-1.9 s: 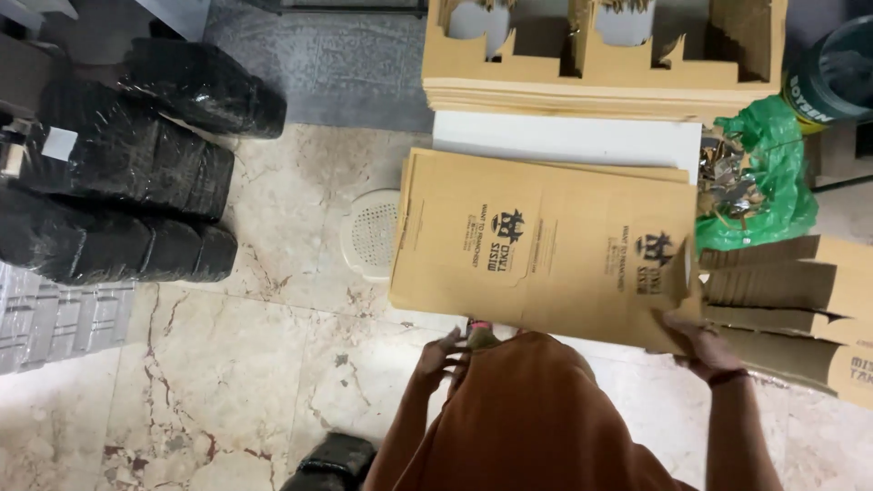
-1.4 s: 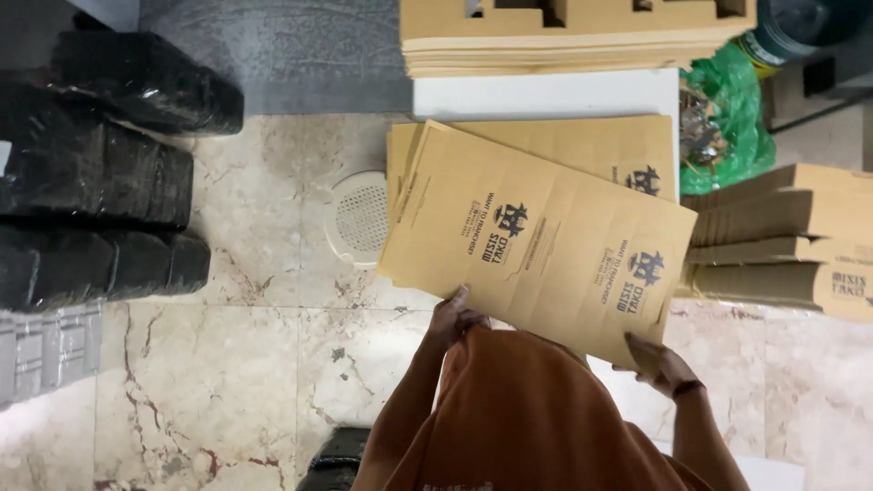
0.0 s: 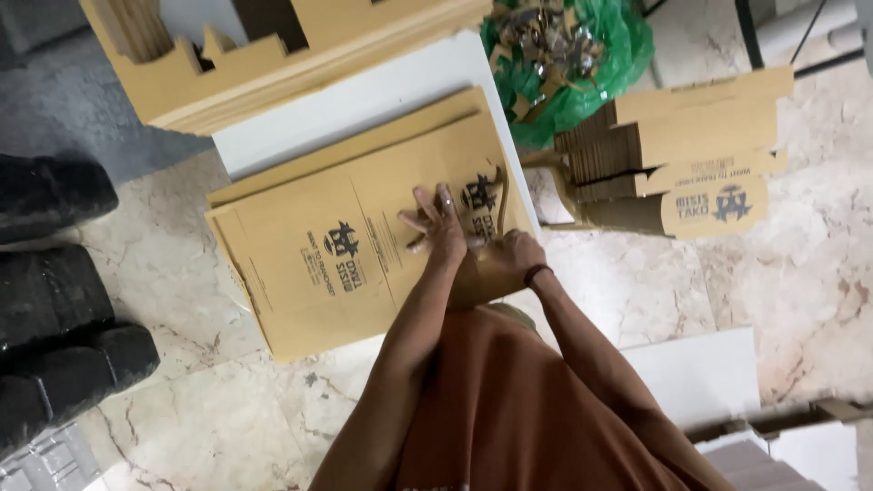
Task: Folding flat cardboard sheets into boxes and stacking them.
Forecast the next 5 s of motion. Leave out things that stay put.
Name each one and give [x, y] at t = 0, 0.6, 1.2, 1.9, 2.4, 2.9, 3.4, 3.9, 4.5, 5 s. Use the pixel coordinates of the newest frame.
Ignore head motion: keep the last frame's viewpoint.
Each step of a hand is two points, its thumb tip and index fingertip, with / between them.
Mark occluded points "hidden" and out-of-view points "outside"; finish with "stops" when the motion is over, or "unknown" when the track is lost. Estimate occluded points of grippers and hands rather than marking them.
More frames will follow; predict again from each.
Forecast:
bunch of printed die-cut cardboard sheets: [375, 235] [371, 239] [365, 240] [360, 228] [378, 249] [390, 247] [400, 236] [388, 248] [398, 242] [393, 242]
left hand: [456, 243]/[440, 183] [468, 236]/[454, 183] [465, 237]/[464, 196] [456, 223]/[463, 192] [442, 218]/[451, 193] [261, 209]/[251, 186] [212, 255]/[193, 243] [264, 325]/[226, 288] [243, 335]/[217, 306] [369, 296]/[383, 266]
right hand: [511, 241]/[515, 241] [493, 184]/[493, 200] [445, 161]/[460, 184] [424, 152]/[452, 182] [489, 250]/[526, 258] [453, 302]/[460, 302] [411, 306]/[409, 304] [410, 305]/[411, 305] [409, 303]/[410, 304] [399, 303]/[401, 298]

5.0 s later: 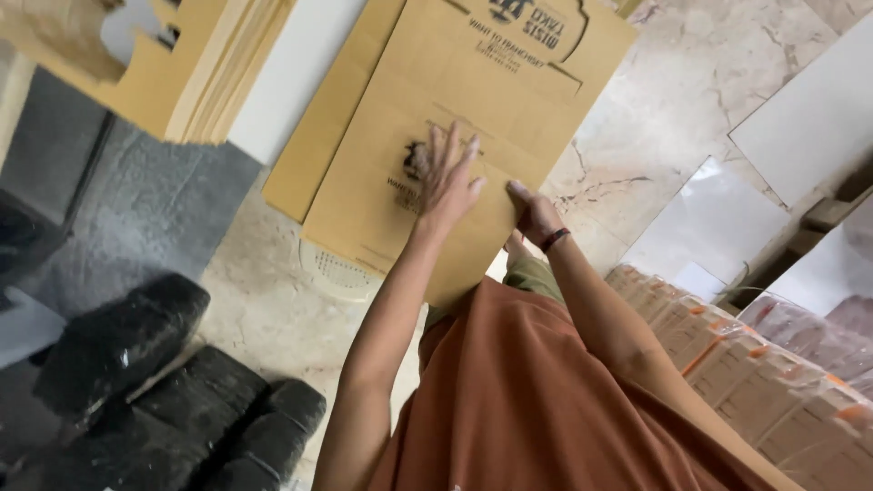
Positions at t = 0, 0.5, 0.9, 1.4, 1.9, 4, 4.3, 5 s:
bunch of printed die-cut cardboard sheets: [467, 116] [470, 123] [465, 120] [471, 108] [466, 118] [464, 94] [463, 95] [459, 116]
left hand: [479, 181]/[475, 138] [495, 161]/[517, 93] [509, 164]/[521, 90] [502, 133]/[526, 94] [520, 129]/[527, 65] [510, 83]/[527, 59] [516, 100]/[524, 68] [347, 161]/[324, 140]
right hand: [509, 177]/[505, 177] [511, 156]/[507, 172] [521, 159]/[530, 185] [547, 138]/[544, 160] [546, 115]/[528, 139] [528, 84]/[541, 97] [545, 62]/[549, 73] [476, 254]/[482, 254]

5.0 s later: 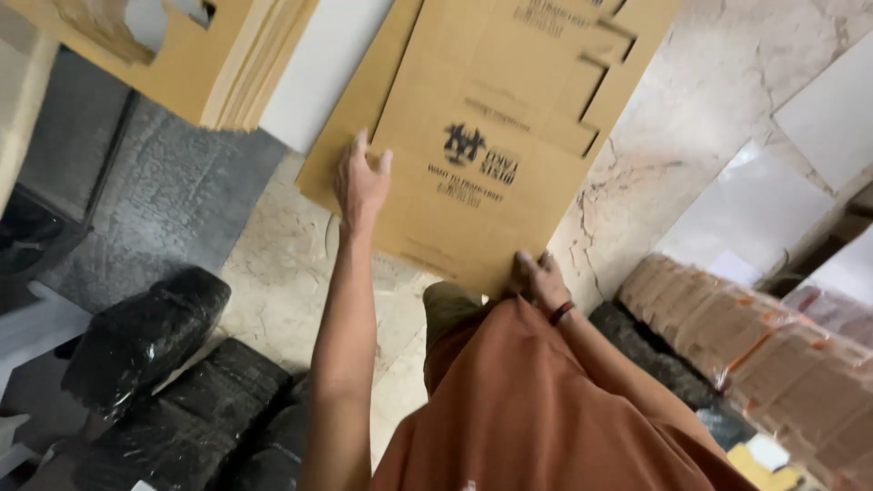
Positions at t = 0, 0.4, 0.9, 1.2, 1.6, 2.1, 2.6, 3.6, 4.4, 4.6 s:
left hand: [387, 153]/[363, 130] [392, 197]/[364, 162] [497, 278]/[510, 214] [502, 281]/[515, 214] [479, 274]/[483, 205] [473, 278]/[493, 209] [481, 275]/[496, 208] [484, 245]/[494, 179] [508, 211]/[505, 143] [501, 214]/[505, 145]
right hand: [522, 249]/[527, 249] [516, 290]/[522, 290] [518, 282]/[518, 289] [520, 288]/[521, 292] [497, 277]/[491, 283] [491, 280]/[491, 290] [487, 271]/[490, 294] [528, 222]/[513, 232] [537, 208]/[503, 230] [521, 205]/[506, 223]

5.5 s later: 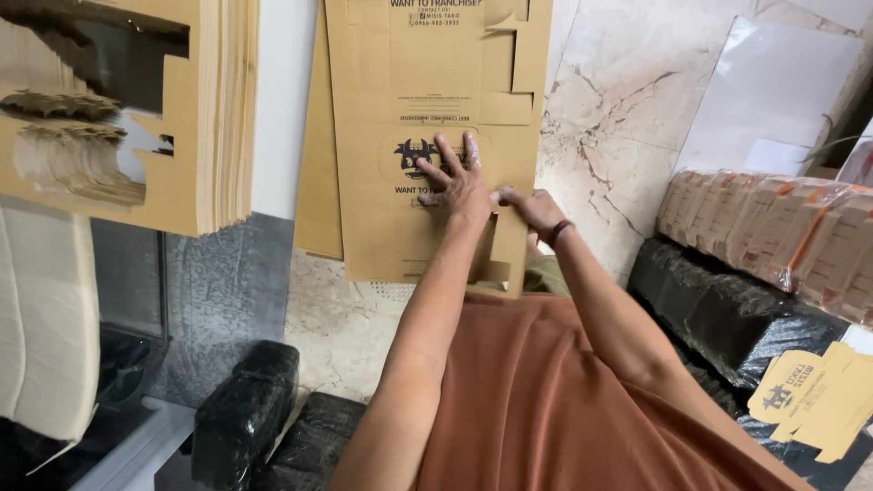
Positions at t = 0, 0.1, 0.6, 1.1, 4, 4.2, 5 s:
bunch of printed die-cut cardboard sheets: [436, 101] [436, 100] [438, 101] [425, 88] [440, 154] [447, 153] [453, 137]
left hand: [497, 194]/[466, 136] [494, 194]/[466, 137] [481, 203]/[483, 157] [447, 167]/[465, 141] [545, 248]/[546, 224] [504, 281]/[513, 265] [572, 334]/[572, 297]
right hand: [491, 184]/[501, 197] [489, 189]/[502, 202] [498, 174]/[502, 198] [453, 162]/[461, 183] [537, 76]/[523, 16] [649, 65]/[651, 19] [623, 13]/outside

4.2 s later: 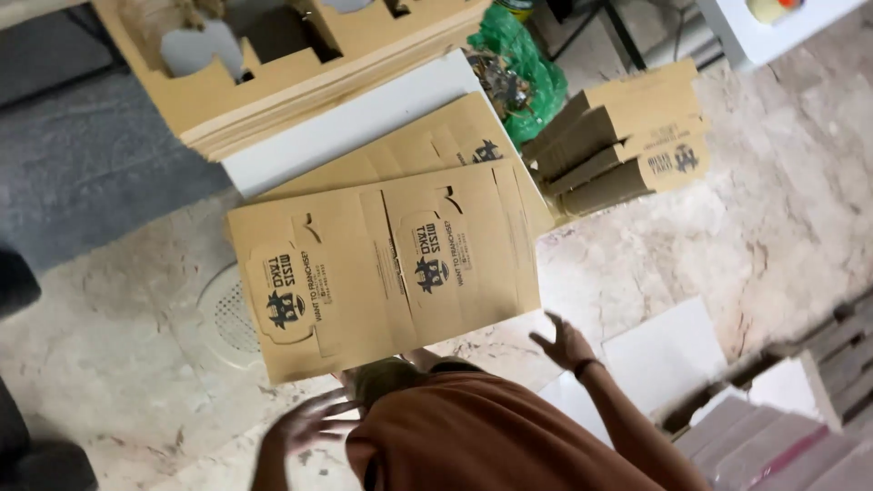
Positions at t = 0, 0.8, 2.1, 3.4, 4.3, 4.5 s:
bunch of printed die-cut cardboard sheets: [385, 269] [397, 263] [399, 235] stops
left hand: [336, 393]/[351, 387] [346, 483]/[371, 451] [323, 346]/[289, 350] [522, 212]/[484, 177] [526, 222]/[484, 182] [444, 225]/[418, 211]
right hand: [530, 331]/[545, 309] [535, 292]/[539, 285] [546, 232]/[549, 230] [545, 226]/[551, 235] [545, 227]/[547, 251] [546, 228]/[540, 251]

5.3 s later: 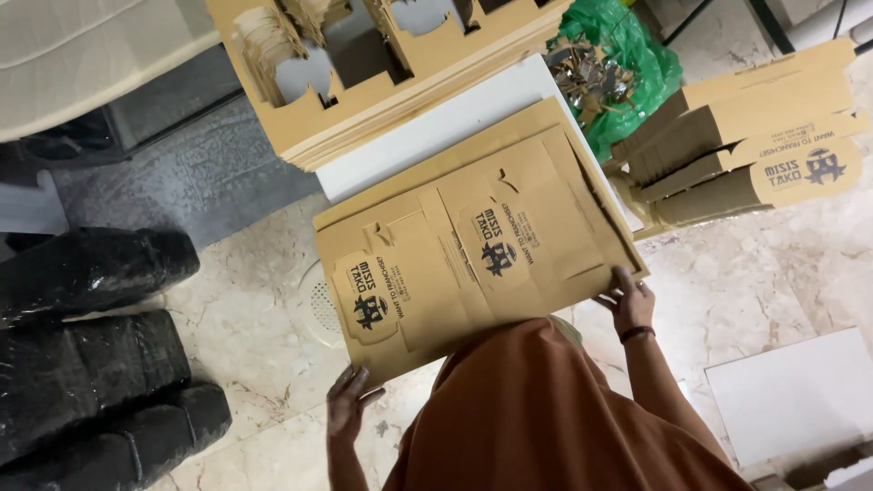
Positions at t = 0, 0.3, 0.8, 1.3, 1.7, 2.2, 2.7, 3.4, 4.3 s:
bunch of printed die-cut cardboard sheets: [477, 254] [485, 244] [493, 242] [503, 249] [519, 234] [497, 235] [495, 224] [504, 231] [495, 228]
left hand: [367, 373]/[362, 362] [390, 370]/[371, 350] [531, 286]/[529, 240] [564, 292]/[590, 238] [566, 259]/[596, 228] [566, 246]/[593, 249] [552, 244]/[566, 214] [553, 245]/[563, 214] [535, 246]/[559, 222]
right hand: [614, 268]/[614, 275] [625, 259]/[625, 274] [574, 264]/[557, 281] [583, 280]/[573, 290] [579, 265]/[580, 270] [576, 256]/[571, 264] [571, 254]/[580, 264] [587, 254]/[595, 257] [558, 107]/[560, 120]

